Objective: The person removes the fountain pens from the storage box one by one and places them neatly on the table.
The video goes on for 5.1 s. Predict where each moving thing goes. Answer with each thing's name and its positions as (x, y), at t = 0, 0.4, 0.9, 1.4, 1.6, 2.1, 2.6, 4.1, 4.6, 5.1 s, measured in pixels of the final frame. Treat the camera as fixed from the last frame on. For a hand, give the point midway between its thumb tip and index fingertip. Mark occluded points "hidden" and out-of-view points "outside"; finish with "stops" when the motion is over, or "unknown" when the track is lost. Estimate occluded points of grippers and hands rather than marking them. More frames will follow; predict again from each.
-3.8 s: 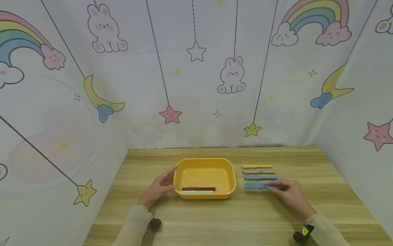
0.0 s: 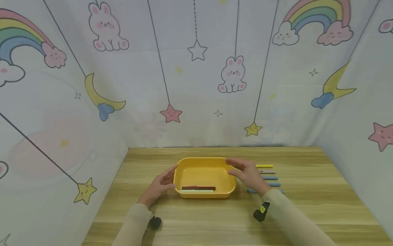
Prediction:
dark red fountain pen: (198, 188) (198, 188) (198, 188) (198, 188) (198, 188) (199, 187) (200, 185) (203, 170) (204, 172) (208, 169)
right hand: (223, 165) (208, 167) (201, 173) (201, 182) (201, 183) (202, 183) (203, 182) (206, 170) (207, 169) (211, 167)

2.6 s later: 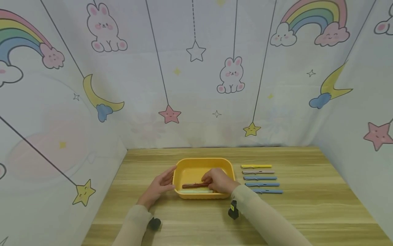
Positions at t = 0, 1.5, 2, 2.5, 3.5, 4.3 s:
dark red fountain pen: (199, 185) (202, 170) (204, 172) (207, 170) (226, 169) (249, 176)
right hand: (202, 182) (205, 170) (206, 170) (210, 167) (229, 166) (252, 174)

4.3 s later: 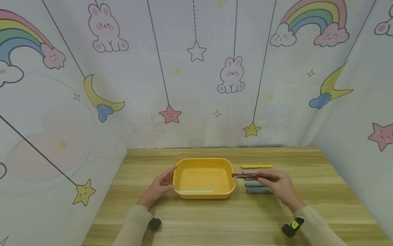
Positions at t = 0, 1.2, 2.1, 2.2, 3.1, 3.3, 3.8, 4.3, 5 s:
dark red fountain pen: (250, 176) (265, 199) stops
right hand: (253, 174) (265, 195) (267, 197) (267, 197) (265, 192) (262, 185) (249, 170) (230, 164) (202, 175)

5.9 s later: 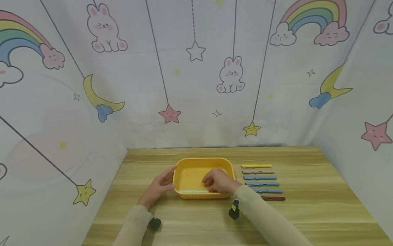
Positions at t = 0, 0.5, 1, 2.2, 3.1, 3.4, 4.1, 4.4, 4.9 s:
pale green fountain pen: (196, 191) (195, 190) (195, 190) (196, 176) (201, 172) (205, 172) (217, 173) (227, 174) (246, 179)
right hand: (202, 185) (200, 185) (201, 186) (201, 175) (207, 171) (210, 168) (224, 170) (233, 171) (253, 177)

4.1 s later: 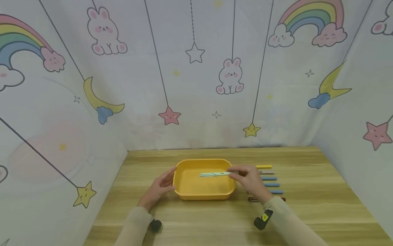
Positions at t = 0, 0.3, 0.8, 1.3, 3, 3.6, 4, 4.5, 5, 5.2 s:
pale green fountain pen: (217, 174) (227, 175) (246, 180) (263, 192) (270, 208) (270, 208) (278, 208) stops
right hand: (224, 171) (233, 172) (253, 178) (268, 189) (273, 206) (273, 206) (272, 200) (253, 187) (223, 177) (213, 176)

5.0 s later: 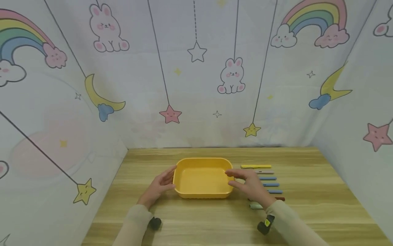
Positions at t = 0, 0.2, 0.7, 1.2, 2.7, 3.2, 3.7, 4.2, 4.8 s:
yellow fountain pen: hidden hidden hidden hidden (204, 191) (202, 184) (202, 177) (205, 174) (223, 171)
right hand: (223, 176) (214, 175) (200, 183) (200, 188) (203, 187) (204, 180) (204, 174) (208, 171) (227, 170)

